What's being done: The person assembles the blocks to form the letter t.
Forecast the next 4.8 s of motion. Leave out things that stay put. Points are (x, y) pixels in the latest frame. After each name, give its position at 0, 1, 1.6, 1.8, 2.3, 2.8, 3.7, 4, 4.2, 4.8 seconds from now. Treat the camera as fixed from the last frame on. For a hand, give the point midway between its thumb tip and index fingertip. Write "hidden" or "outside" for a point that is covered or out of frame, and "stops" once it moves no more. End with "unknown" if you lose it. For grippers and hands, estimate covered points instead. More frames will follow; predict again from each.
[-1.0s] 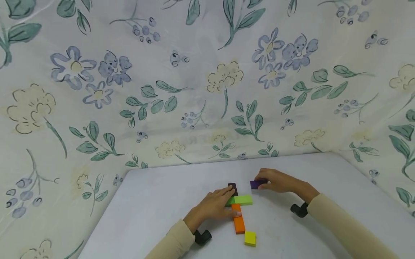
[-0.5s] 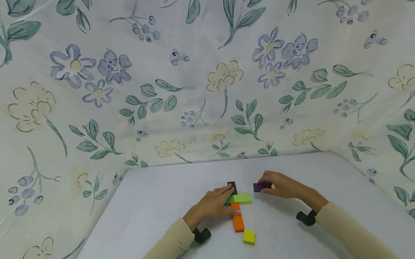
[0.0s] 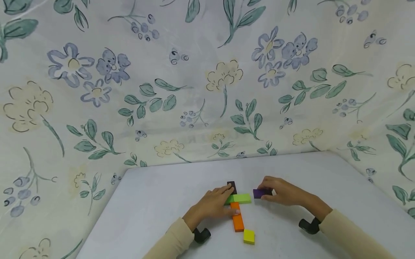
purple rectangular block: (262, 193) (265, 205) (268, 215) (268, 218) (266, 228) (266, 233) stops
right hand: (255, 196) (258, 208) (260, 218) (260, 221) (259, 231) (259, 236) stops

